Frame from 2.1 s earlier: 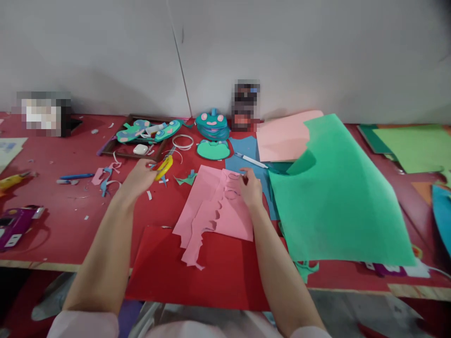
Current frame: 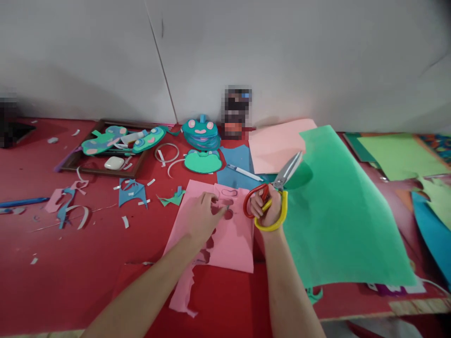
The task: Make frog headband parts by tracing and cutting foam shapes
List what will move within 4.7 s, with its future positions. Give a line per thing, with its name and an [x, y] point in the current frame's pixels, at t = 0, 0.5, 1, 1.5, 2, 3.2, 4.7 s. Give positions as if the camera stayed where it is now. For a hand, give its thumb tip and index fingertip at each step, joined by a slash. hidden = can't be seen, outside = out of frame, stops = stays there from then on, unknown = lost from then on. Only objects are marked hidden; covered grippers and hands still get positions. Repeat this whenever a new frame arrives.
red and yellow handled scissors: [271, 195] [259, 193] [260, 192] [263, 191] [281, 194] [270, 199] [236, 202]
pink foam sheet with cut-outs: [215, 235] [215, 235] [213, 235] [211, 236] [213, 206] [226, 210] hidden
left hand: [224, 205]/[218, 202] [220, 204]/[218, 195] [232, 191]/[229, 188] [235, 193]/[233, 193] [227, 154]/[228, 154] [199, 185]/[198, 184] unknown
right hand: [270, 183]/[261, 195] [252, 183]/[250, 199] [253, 181]/[249, 197] [260, 180]/[252, 196] [287, 185]/[275, 199] [276, 190]/[257, 204] [238, 188]/[228, 208]

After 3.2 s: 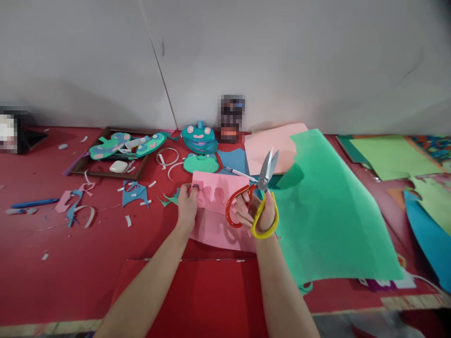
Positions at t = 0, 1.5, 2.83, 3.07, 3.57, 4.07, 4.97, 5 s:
red and yellow handled scissors: [259, 197] [231, 202] [229, 202] [226, 202] [233, 210] [243, 220] [234, 216] [234, 216]
right hand: [265, 189]/[248, 202] [232, 188]/[223, 208] [225, 192]/[221, 213] [223, 194]/[219, 216] [239, 207]/[230, 224] [241, 217]/[243, 233] [230, 210]/[232, 230] [230, 210]/[232, 229]

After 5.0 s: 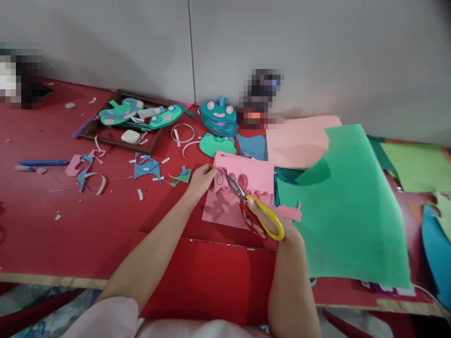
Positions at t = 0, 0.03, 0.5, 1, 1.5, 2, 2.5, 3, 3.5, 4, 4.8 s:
red and yellow handled scissors: [250, 204] [250, 204] [248, 203] [250, 203] [250, 200] [248, 191] [249, 191] [248, 190] [246, 191] [240, 189] [259, 178]
small pink foam piece with traced outline: hidden hidden hidden hidden hidden hidden hidden hidden hidden [204, 161] [219, 174]
left hand: [217, 171]/[215, 175] [217, 171]/[215, 175] [215, 171]/[213, 175] [216, 169]/[216, 173] [213, 168]/[215, 172] [213, 168]/[215, 172] [213, 168]/[215, 170] [213, 167]/[216, 169] [214, 167]/[216, 169] [200, 152]/[204, 152] [217, 165]/[220, 167]
right hand: [247, 198]/[246, 217] [247, 197]/[246, 217] [242, 199]/[245, 215] [243, 197]/[244, 214] [245, 198]/[249, 214] [242, 192]/[253, 205] [242, 196]/[248, 200] [244, 197]/[247, 200] [240, 195]/[249, 199] [231, 186]/[235, 199] [250, 173]/[249, 183]

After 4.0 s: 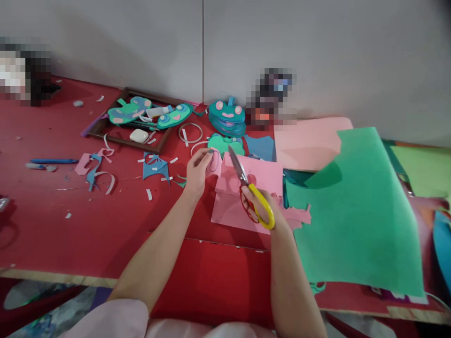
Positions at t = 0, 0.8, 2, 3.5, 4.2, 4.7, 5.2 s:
red and yellow handled scissors: [249, 191] [269, 179] hidden [253, 193] stops
small pink foam piece with traced outline: [214, 161] [229, 174] [233, 156] [252, 140] [252, 142] stops
left hand: [210, 152]/[213, 152] [227, 166]/[230, 168] [233, 159]/[231, 160] [247, 142]/[247, 144] [250, 144]/[249, 149] stops
right hand: [241, 187]/[244, 201] [260, 174]/[258, 184] unknown

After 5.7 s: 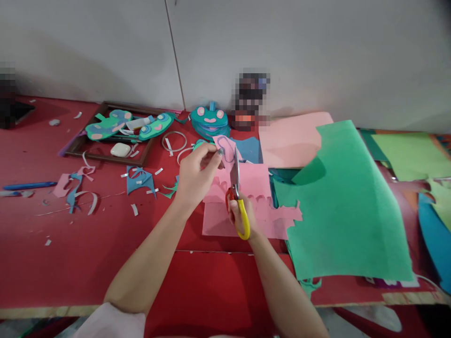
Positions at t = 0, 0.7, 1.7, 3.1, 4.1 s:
small pink foam piece with traced outline: [225, 150] [222, 150] [222, 152] [233, 157] [234, 158]
left hand: [222, 153]/[223, 158] [219, 151]/[219, 155] [221, 149]/[218, 162] [226, 159]/[224, 167] [228, 161]/[226, 170]

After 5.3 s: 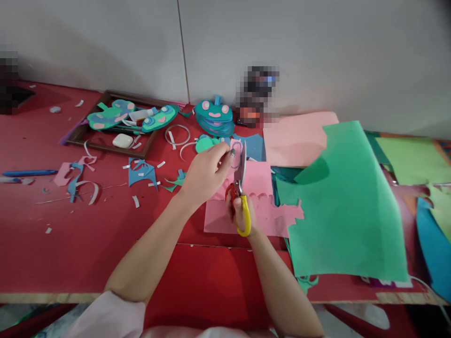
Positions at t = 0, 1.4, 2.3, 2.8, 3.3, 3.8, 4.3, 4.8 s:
small pink foam piece with traced outline: [236, 154] [235, 152] [233, 150] [231, 148] [230, 146] [229, 145] [226, 144] [228, 148]
left hand: [232, 154]/[226, 164] [232, 152]/[229, 161] [230, 151]/[229, 159] [229, 148]/[228, 155] [228, 147]/[226, 155] [226, 145]/[225, 151] [229, 143]/[225, 154] [229, 149]/[227, 158]

